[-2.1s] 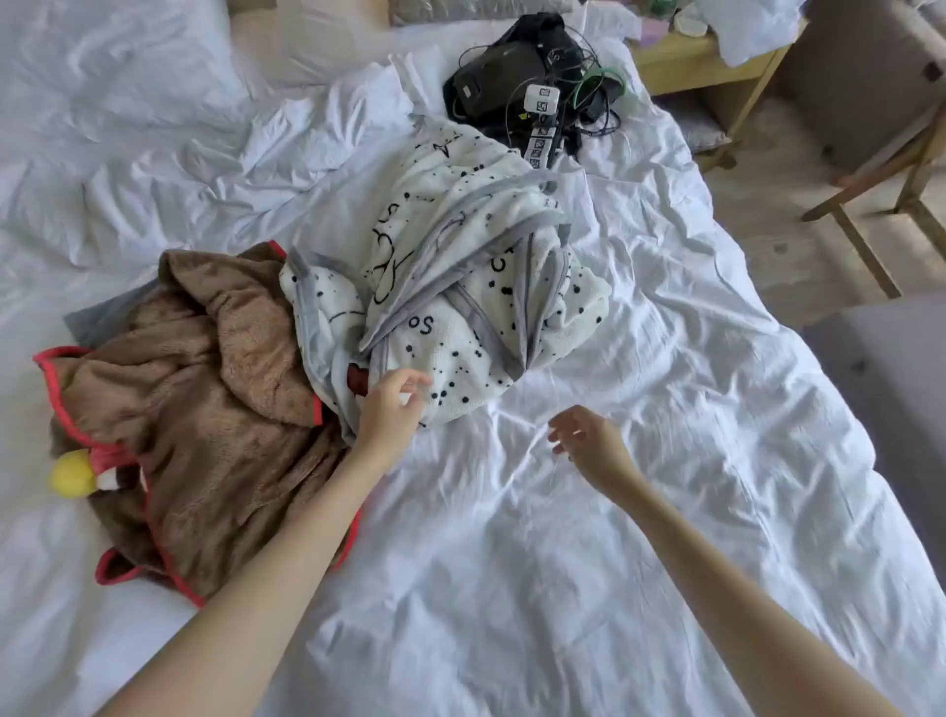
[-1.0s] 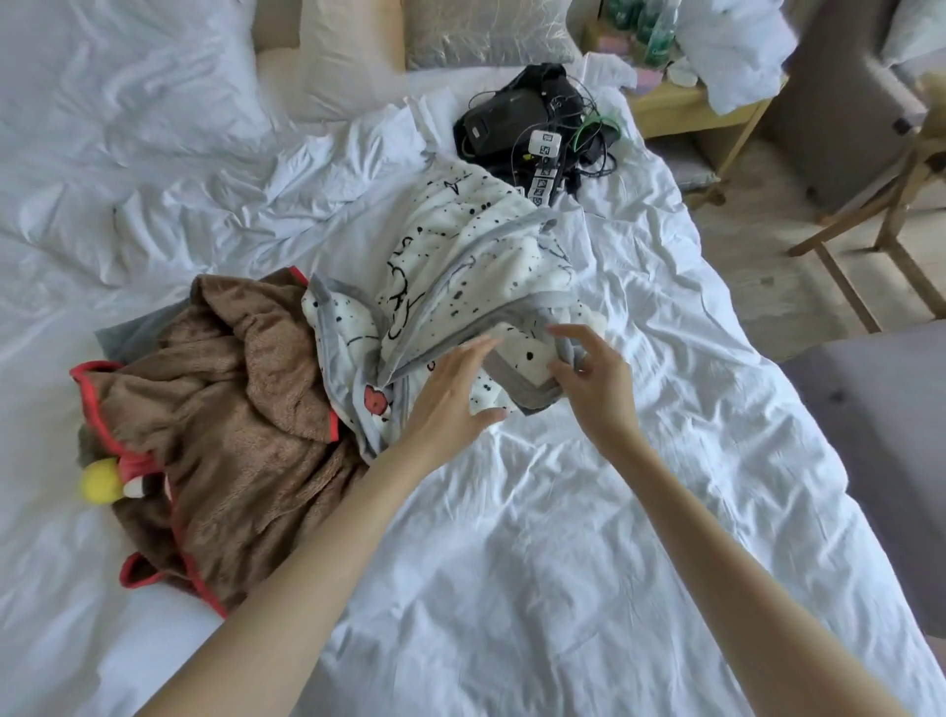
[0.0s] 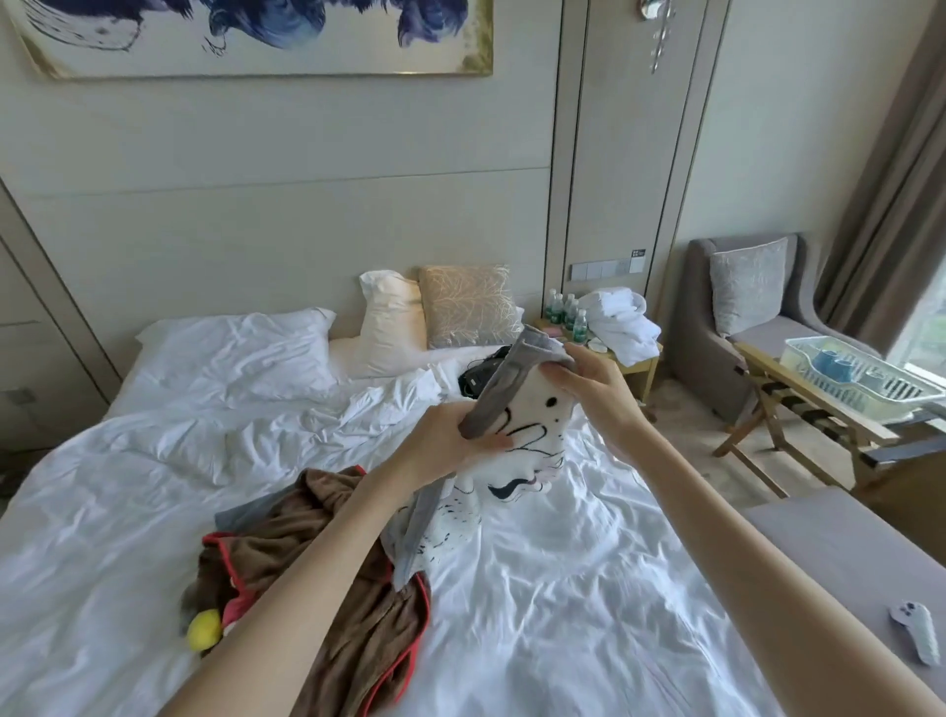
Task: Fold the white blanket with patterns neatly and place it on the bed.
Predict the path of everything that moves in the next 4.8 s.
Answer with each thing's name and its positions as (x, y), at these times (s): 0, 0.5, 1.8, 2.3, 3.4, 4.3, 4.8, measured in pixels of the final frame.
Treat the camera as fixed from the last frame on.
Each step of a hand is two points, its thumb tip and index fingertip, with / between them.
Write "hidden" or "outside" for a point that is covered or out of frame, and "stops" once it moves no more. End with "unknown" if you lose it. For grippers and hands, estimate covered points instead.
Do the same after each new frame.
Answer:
white patterned blanket with grey trim: (495, 451) (532, 436) (624, 284) (589, 663) outside outside (465, 680)
left hand: (513, 441)/(472, 442) (456, 479)/(451, 487) outside (500, 467)/(468, 489) (489, 440)/(493, 461) (517, 548)/(496, 533) (363, 449)/(334, 472)
right hand: (544, 370)/(548, 376) (628, 269)/(633, 281) outside (752, 428)/(754, 447) (588, 619)/(605, 613) (507, 517)/(535, 535) (561, 587)/(572, 588)

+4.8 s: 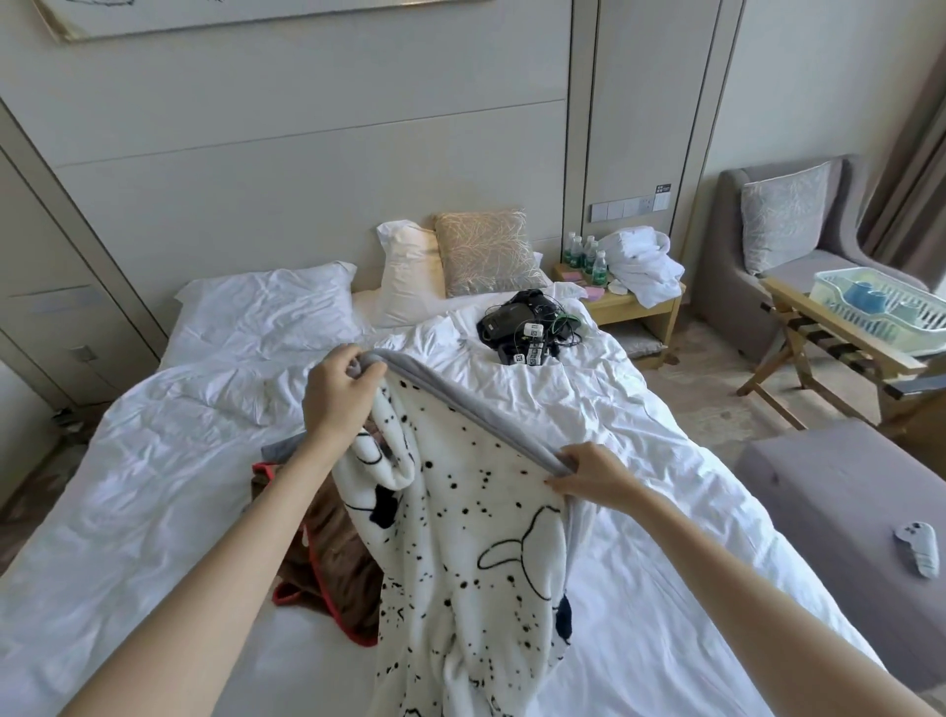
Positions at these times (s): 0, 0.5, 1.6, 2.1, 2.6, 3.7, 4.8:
white patterned blanket with grey trim: (470, 554) (452, 492) (441, 533) (483, 643) (493, 628) (490, 634) (491, 619)
left hand: (375, 367)/(351, 384) (306, 323)/(289, 344) (272, 401)/(256, 432) (436, 556)/(420, 519) (478, 524)/(462, 527) (481, 519)/(476, 521) (386, 492)/(379, 506)
right hand: (556, 487)/(565, 487) (576, 354)/(578, 356) (535, 347)/(539, 342) (520, 518)/(506, 516) (510, 508)/(510, 507) (493, 538)/(492, 531) (565, 509)/(589, 518)

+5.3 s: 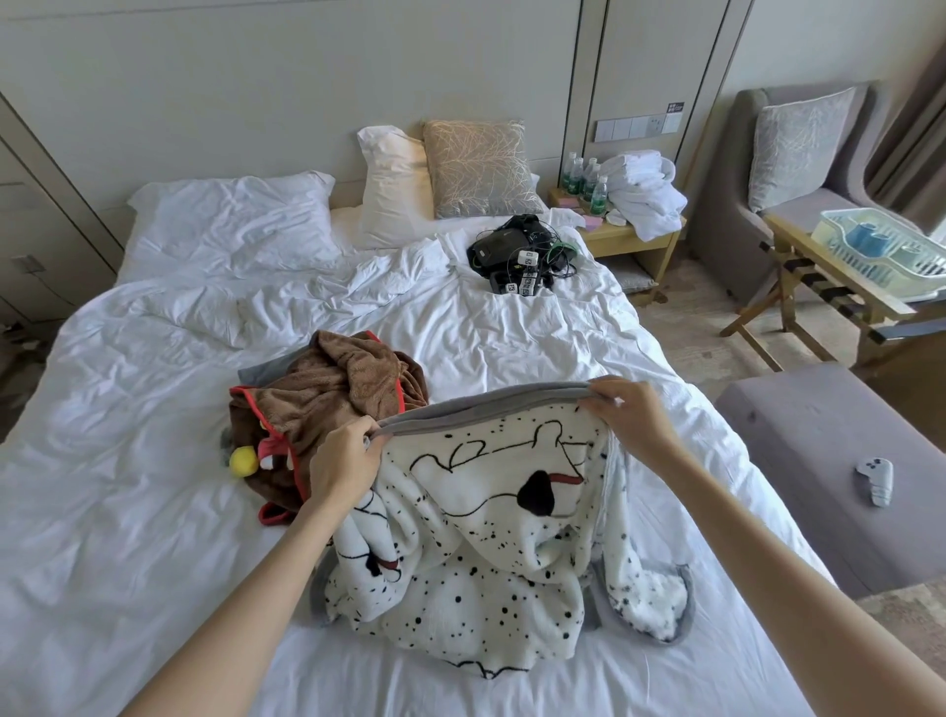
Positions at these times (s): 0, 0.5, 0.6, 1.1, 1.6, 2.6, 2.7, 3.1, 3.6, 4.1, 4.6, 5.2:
white patterned blanket with grey trim: (488, 540) (487, 543) (489, 552) (504, 551) (493, 534) (512, 527) (514, 528) (518, 551) (528, 546) (520, 530) (538, 517) (534, 546)
left hand: (387, 432)/(376, 448) (428, 441)/(416, 423) (482, 442)/(471, 409) (522, 417)/(515, 421) (473, 360)/(461, 376) (431, 382)/(419, 401) (431, 387)/(419, 405) (541, 443)/(533, 402) (586, 416)/(582, 424) (510, 380)/(499, 396) (493, 361)/(484, 381) (629, 437)/(627, 426)
right hand: (584, 402)/(579, 396) (564, 431)/(567, 424) (543, 441)/(544, 433) (557, 466)/(562, 456) (568, 476)/(591, 475) (668, 429)/(699, 445) (670, 430)/(699, 432) (613, 446)/(612, 433) (608, 457)/(616, 456) (646, 483)/(673, 487) (695, 425)/(729, 446) (616, 415)/(644, 428)

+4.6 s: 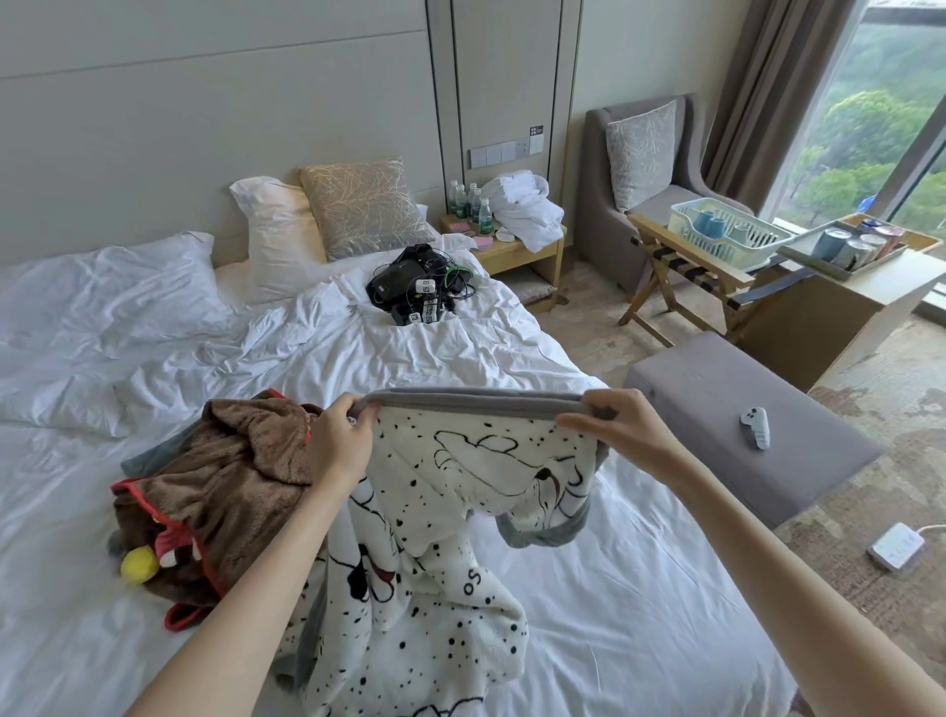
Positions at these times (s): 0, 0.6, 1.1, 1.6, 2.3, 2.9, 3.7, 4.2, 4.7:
white patterned blanket with grey trim: (436, 547) (428, 579) (431, 575) (435, 570) (435, 577) (435, 563) (390, 544) (224, 202) (358, 446)
left hand: (374, 401)/(364, 423) (500, 450)/(501, 438) (487, 417)/(478, 425) (484, 416)/(496, 417) (492, 434)/(485, 437) (466, 411)/(459, 421) (307, 325)/(287, 328) unknown
right hand: (558, 423)/(591, 435) (484, 431)/(512, 437) (523, 446)/(526, 442) (518, 428)/(511, 411) (519, 445)/(515, 428) (511, 427)/(517, 426) (477, 297)/(513, 322) unknown

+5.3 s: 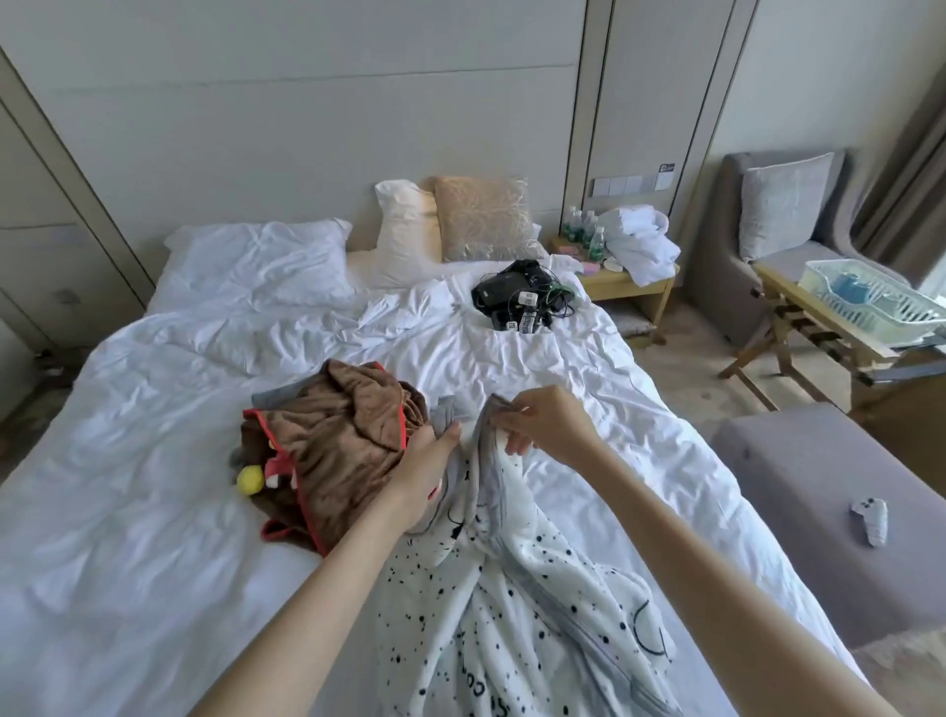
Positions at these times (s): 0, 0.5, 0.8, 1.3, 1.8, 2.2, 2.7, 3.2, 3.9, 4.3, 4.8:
white patterned blanket with grey trim: (503, 591) (513, 598) (512, 590) (481, 514) (468, 484) (460, 489) (475, 491) (491, 512) (489, 521) (493, 516) (522, 434)
left hand: (457, 426)/(471, 434) (473, 425)/(495, 425) (471, 422)/(486, 429) (336, 276)/(349, 284) (432, 269)/(449, 278) (437, 297)/(442, 278) (423, 388)/(422, 372) (479, 417)/(479, 396) (443, 394)/(439, 422) (451, 454)/(434, 452) (470, 391)/(463, 413)
right hand: (494, 417)/(507, 433) (484, 426)/(502, 440) (482, 422)/(492, 419) (534, 491)/(557, 476) (463, 381)/(466, 318) (441, 300)/(468, 315) (482, 280)/(476, 273) (485, 285)/(499, 294) (481, 305)/(490, 312) (491, 310)/(505, 320) (552, 179)/(551, 186)

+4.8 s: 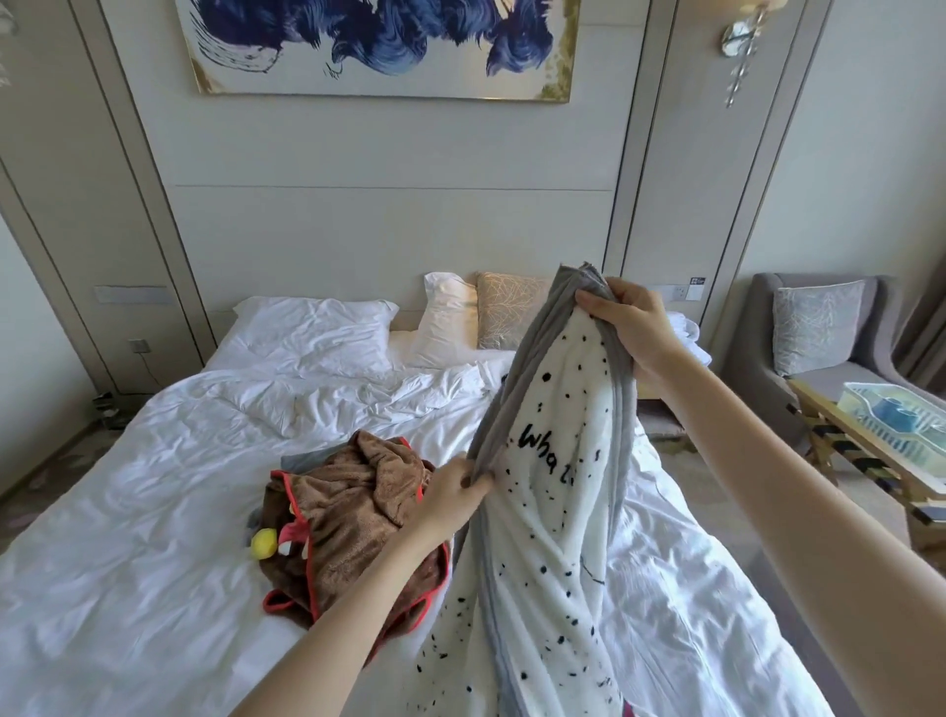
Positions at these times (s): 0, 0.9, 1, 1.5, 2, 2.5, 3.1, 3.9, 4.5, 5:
white patterned blanket with grey trim: (535, 525) (534, 304) (533, 305) (517, 479) (501, 626) (485, 630) (481, 620) (485, 607) (484, 611) (473, 588)
left hand: (489, 476)/(481, 498) (427, 60)/(437, 98) (403, 35)/(423, 60) (421, 341)/(427, 360) (500, 439)/(513, 425) (465, 435)/(471, 428) (447, 414)/(454, 408) (369, 437)/(362, 450) (510, 501)/(503, 493) (442, 439)/(416, 438)
right hand: (576, 300)/(575, 304) outside outside (583, 223)/(588, 222) (492, 425)/(503, 419) (519, 483)/(531, 473) (477, 509)/(490, 525) (574, 517)/(571, 520) (508, 471)/(508, 479) (534, 538)/(556, 534)

